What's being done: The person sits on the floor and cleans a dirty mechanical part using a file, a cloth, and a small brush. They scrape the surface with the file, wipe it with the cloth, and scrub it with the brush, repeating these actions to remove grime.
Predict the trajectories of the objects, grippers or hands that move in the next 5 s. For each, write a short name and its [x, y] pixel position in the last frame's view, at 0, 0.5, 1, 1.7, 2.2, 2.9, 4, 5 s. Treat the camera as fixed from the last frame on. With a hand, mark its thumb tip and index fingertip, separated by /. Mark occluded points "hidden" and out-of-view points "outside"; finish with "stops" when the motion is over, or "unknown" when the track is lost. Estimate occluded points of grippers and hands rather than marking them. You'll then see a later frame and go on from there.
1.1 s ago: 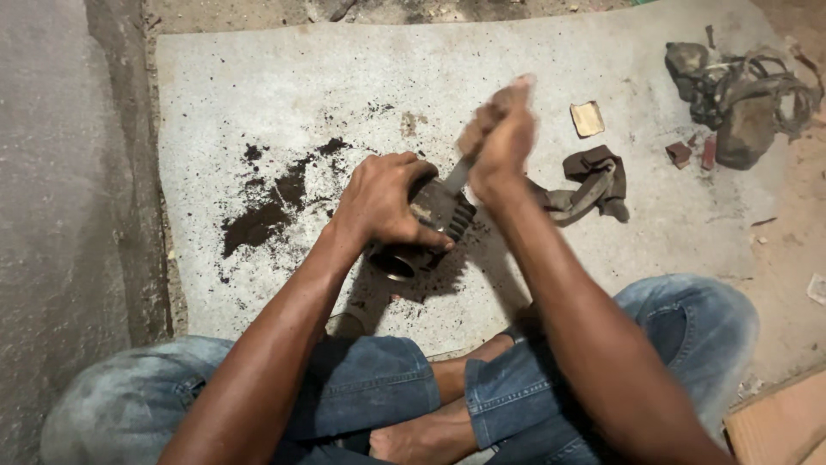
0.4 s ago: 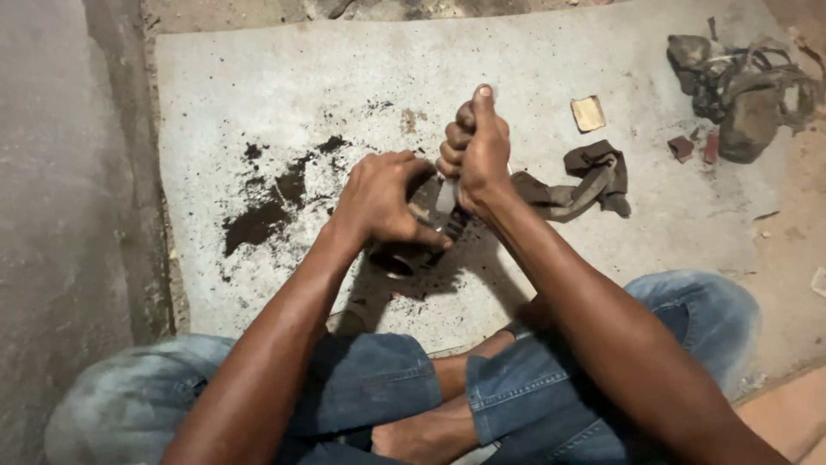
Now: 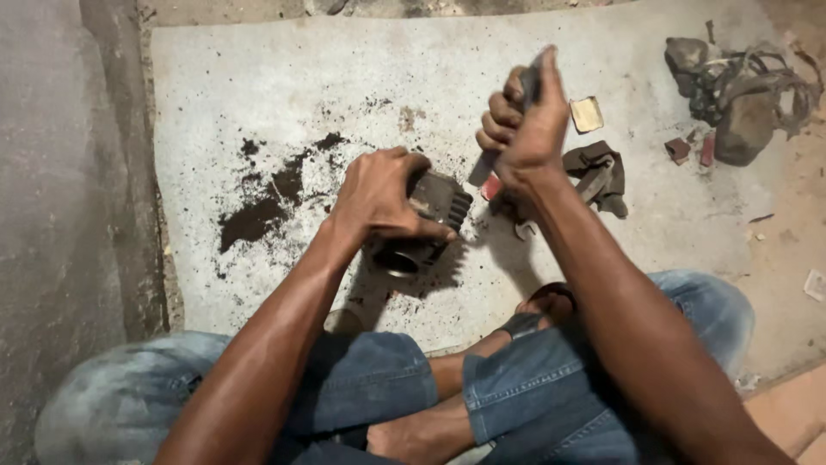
finned metal engine cylinder: [419, 225] [420, 216] [425, 215] [422, 211] [419, 208] [430, 216] [419, 224] [419, 224]
flat metal file with dark handle: [511, 119] [531, 122] [491, 136] [501, 145] [512, 146] [532, 127] [478, 135] [453, 129]
left hand: [448, 240]/[423, 173] [457, 217]/[397, 174] [462, 224]/[408, 168] [449, 203]/[406, 164] [448, 196]/[402, 166] [455, 213]/[411, 172] [451, 223]/[411, 177] [444, 237]/[405, 143]
right hand: [559, 55]/[522, 105] [603, 63]/[551, 125] [539, 79]/[509, 132] [551, 109]/[511, 154] [560, 119]/[515, 163] [612, 86]/[554, 139] [498, 102]/[480, 145] [474, 73]/[453, 123]

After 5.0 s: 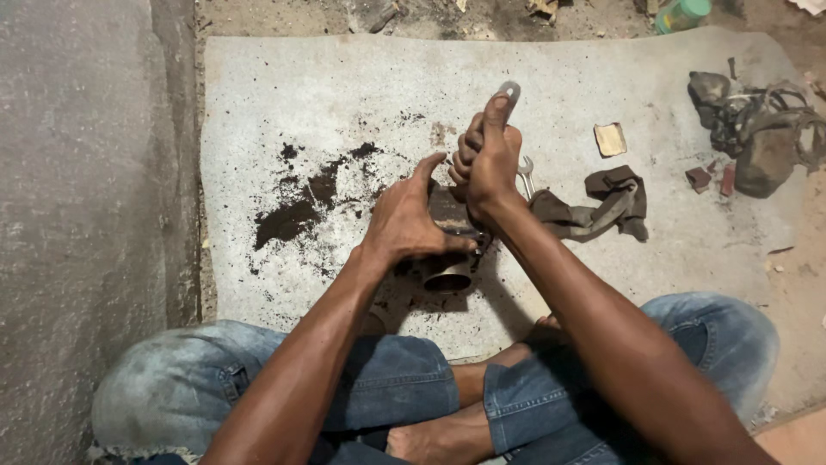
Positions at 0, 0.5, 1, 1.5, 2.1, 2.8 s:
flat metal file with dark handle: [485, 149] [467, 146] [470, 161] [477, 168] [462, 164] [481, 142]
left hand: [472, 249]/[436, 160] [476, 243]/[456, 194] [470, 235]/[455, 196] [465, 245]/[454, 193] [465, 230]/[451, 194] [471, 238]/[450, 182]
right hand: [509, 98]/[485, 143] [476, 98]/[464, 144] [487, 123]/[473, 174] [494, 135]/[481, 183] [465, 119]/[464, 168] [445, 116]/[474, 158]

